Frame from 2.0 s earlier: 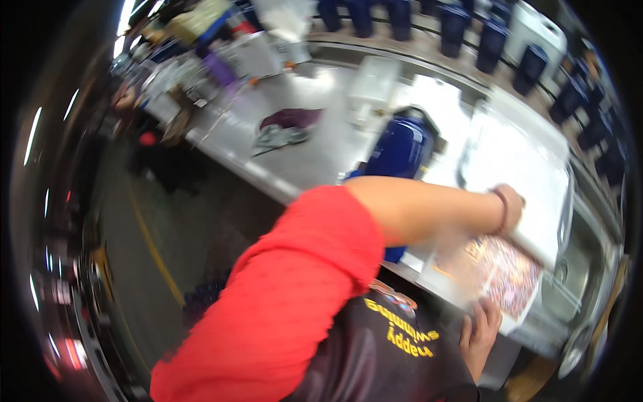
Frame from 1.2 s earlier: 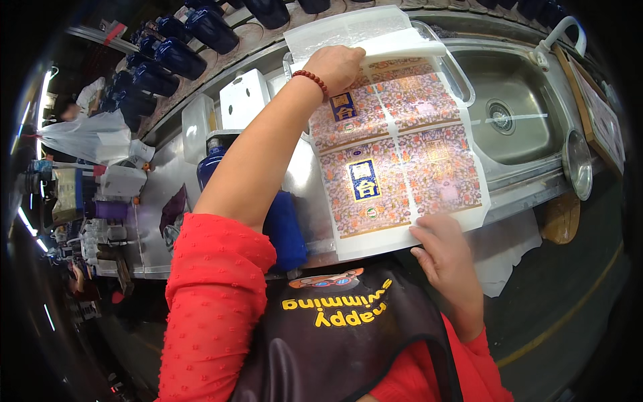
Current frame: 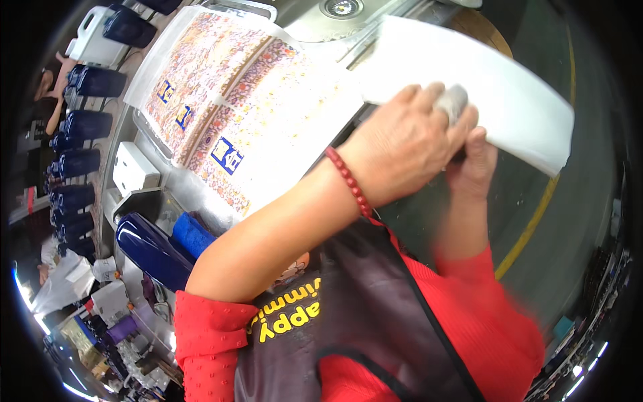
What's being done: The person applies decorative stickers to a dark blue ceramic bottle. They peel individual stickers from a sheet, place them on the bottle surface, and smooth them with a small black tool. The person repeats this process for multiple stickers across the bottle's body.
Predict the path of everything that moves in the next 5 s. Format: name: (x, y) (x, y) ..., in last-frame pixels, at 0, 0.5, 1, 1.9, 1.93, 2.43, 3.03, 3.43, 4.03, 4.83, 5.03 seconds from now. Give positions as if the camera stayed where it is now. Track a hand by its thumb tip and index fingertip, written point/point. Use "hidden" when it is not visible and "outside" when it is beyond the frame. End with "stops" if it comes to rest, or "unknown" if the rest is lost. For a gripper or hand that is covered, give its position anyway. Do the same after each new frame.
dark blue ceramic bottle: (153, 251) (153, 251) (153, 251) (157, 250) (155, 252) (162, 244) (179, 236) (172, 235) (168, 238) (162, 243) (162, 243)
floral sticker with blue and gold label: (169, 85) (169, 85) (169, 85) (169, 85) (169, 85) (154, 83) (147, 87) (77, 172) (124, 315) (153, 253) (157, 249)
small black squeegee with pale edge: (459, 154) (438, 95) hidden hidden hidden hidden hidden hidden hidden hidden hidden
white cover paper sheet: (477, 85) (317, 161) hidden hidden hidden hidden hidden hidden hidden hidden hidden
left hand: (450, 140)/(453, 112) (269, 244)/(269, 207) (182, 315)/(171, 304) (197, 281)/(148, 268) (193, 284)/(146, 269) (202, 276)/(156, 266) (216, 269)/(166, 263) (211, 271)/(164, 260) (116, 292)/(112, 274) (136, 249)/(134, 240) (152, 262)/(129, 241)
right hand: (476, 134)/(458, 94) (443, 74)/(429, 59) (176, 60)/(159, 46) (161, 38)/(158, 36) (165, 37)/(160, 35) (176, 44)/(163, 38) (156, 51)/(157, 46) (96, 91)/(94, 85) (99, 278)/(96, 264) (137, 207)/(125, 197) (172, 238)/(137, 219)

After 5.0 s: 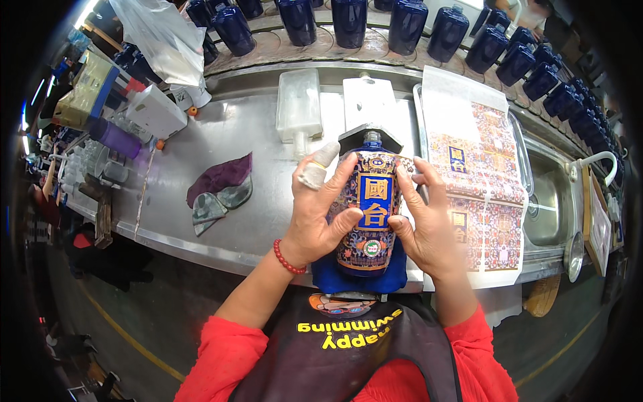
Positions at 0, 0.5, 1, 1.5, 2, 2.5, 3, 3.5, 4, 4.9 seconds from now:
small black squeegee with pale edge: hidden hidden (404, 218) (406, 217) (406, 215) (405, 215) (406, 216) (406, 217) (431, 204) (413, 184)
left hand: (361, 212)/(349, 157) (359, 224)/(346, 159) (355, 248)/(350, 164) (352, 259)/(349, 167) (349, 261)/(345, 166) (351, 259)/(344, 165) (347, 264)/(353, 169) (344, 264)/(353, 169) (346, 266)/(352, 170) (356, 231)/(343, 157)
right hand: (387, 218)/(398, 171) (388, 222)/(401, 167) (382, 261)/(395, 176) (383, 268)/(396, 174) stops

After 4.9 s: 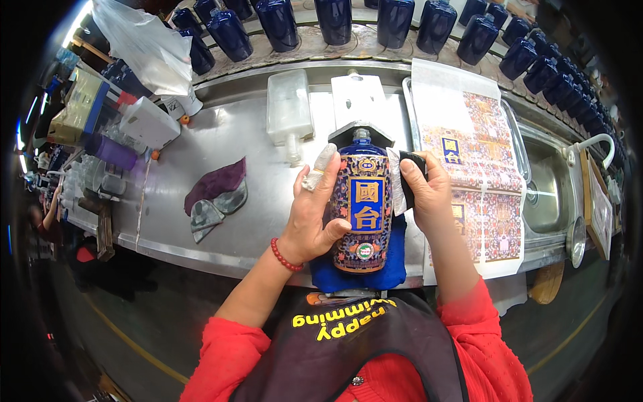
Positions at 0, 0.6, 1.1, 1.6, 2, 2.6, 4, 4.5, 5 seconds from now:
floral sticker with blue and gold label: (364, 210) (369, 208) (366, 208) (366, 210) (352, 205) (354, 192) (358, 203) (356, 209) (352, 209)
small black squeegee with pale edge: (407, 179) (420, 186) (408, 186) (393, 239) (422, 213) hidden (407, 206) (377, 177) (370, 197)
left hand: (350, 229)/(334, 156) (341, 214)/(330, 154) (345, 212)/(328, 149) (349, 275)/(322, 195) (360, 270)/(333, 203) (360, 260)/(378, 231) (364, 262)/(344, 211) (367, 268)/(349, 216) (351, 261)/(328, 210)
right hand: (404, 164)/(401, 164) (420, 176)/(418, 172) (410, 178)/(409, 172) (389, 246)/(386, 230) (426, 208)/(427, 187) (407, 225)/(397, 193) (403, 190)/(405, 178) (384, 164)/(384, 154) (387, 222)/(387, 213)

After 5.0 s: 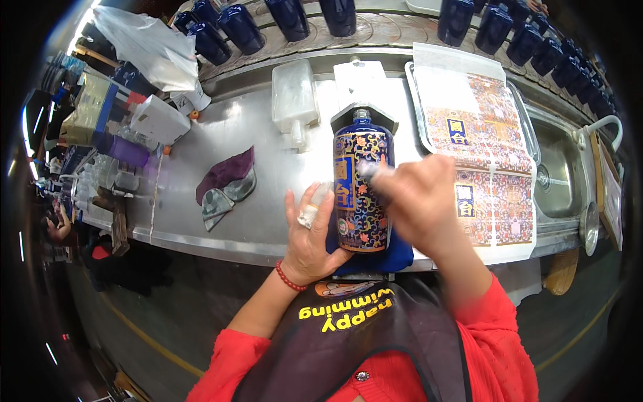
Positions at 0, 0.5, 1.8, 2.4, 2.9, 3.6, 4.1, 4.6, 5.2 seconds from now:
floral sticker with blue and gold label: (357, 190) (359, 186) (369, 188) stops
small black squeegee with pale edge: (374, 178) (374, 267) (371, 259) (375, 268) (406, 213) (406, 183) (412, 177) (385, 193) (392, 141)
left hand: (358, 243)/(331, 191) (359, 242)/(330, 186) (362, 243)/(334, 186) (368, 247)/(333, 186) (370, 245)/(337, 187) (376, 252)/(332, 190) (372, 256)/(352, 180) (358, 245)/(338, 174) (355, 211)/(344, 148)
right hand: (392, 203)/(392, 193) (378, 239)/(371, 230) (386, 214)/(370, 206) (396, 249)/(391, 238) (409, 205)/(412, 188) (408, 177)/(409, 146) (417, 170)/(418, 152) (390, 169)/(380, 156) (397, 129)/(397, 121)

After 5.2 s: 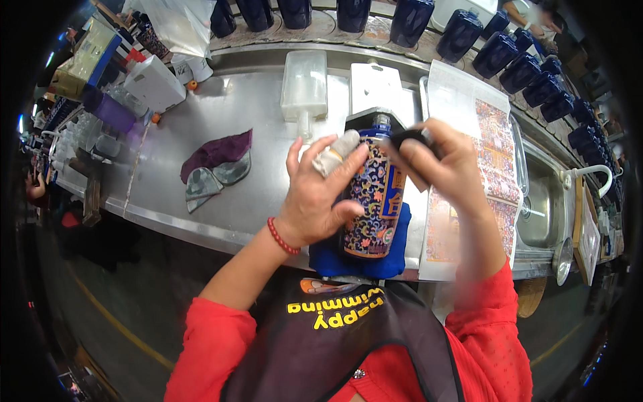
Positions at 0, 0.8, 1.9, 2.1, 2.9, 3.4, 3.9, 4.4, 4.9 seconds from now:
floral sticker with blue and gold label: (381, 196) (379, 195) (376, 198) (382, 206) (390, 184) (386, 192) (390, 179) (387, 187) (386, 187)
small black squeegee with pale edge: (406, 153) (419, 197) (383, 176) (393, 176) (392, 234) (401, 239) (370, 241) (396, 240) (395, 232)
left hand: (364, 216)/(357, 150) (362, 233)/(358, 171) (358, 251)/(341, 186) (358, 249)/(342, 188) (370, 249)/(344, 180) (368, 259)/(344, 191) (360, 259)/(346, 195) (368, 245)/(339, 185) (360, 239)/(335, 178)
right hand: (415, 142)/(415, 134) (426, 188)/(426, 181) (393, 152)/(386, 135) (403, 156)/(398, 136) (397, 225)/(400, 201) (404, 229)/(410, 203) (373, 234)/(374, 207) (402, 233)/(408, 205) (398, 227)/(407, 199)

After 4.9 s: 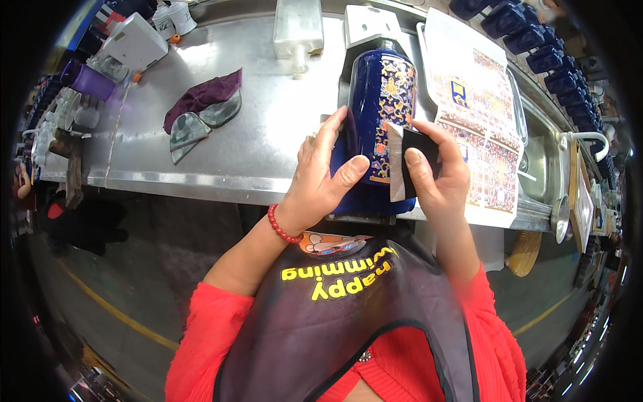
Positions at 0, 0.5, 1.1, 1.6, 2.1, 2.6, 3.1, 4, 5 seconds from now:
dark blue ceramic bottle: (382, 114) (382, 114) (377, 113) (380, 116) (380, 115) (380, 117) (380, 115) (382, 117) (370, 119)
floral sticker with blue and gold label: (394, 113) (393, 120) (385, 117) (387, 119) (386, 118) (386, 113) (392, 122) (399, 120) (389, 128)
small black squeegee with pale edge: (407, 161) (428, 162) (423, 155) (389, 197) (411, 182) (393, 135) (407, 95) (419, 158) hidden
left hand: (370, 167)/(336, 108) (384, 193)/(371, 114) (364, 192)/(379, 166) (352, 194)/(352, 158) (346, 197)/(351, 167) (367, 182)/(340, 116) (372, 186)/(341, 111) (382, 191)/(342, 106) (368, 190)/(341, 116)
right hand: (410, 155)/(417, 125) (431, 154)/(436, 136) (418, 153)/(431, 133) (397, 213)/(394, 197) (407, 189)/(416, 173) (404, 167)/(395, 150) (417, 119)/(411, 93) (428, 143)/(424, 141) (508, 89)/(508, 80)

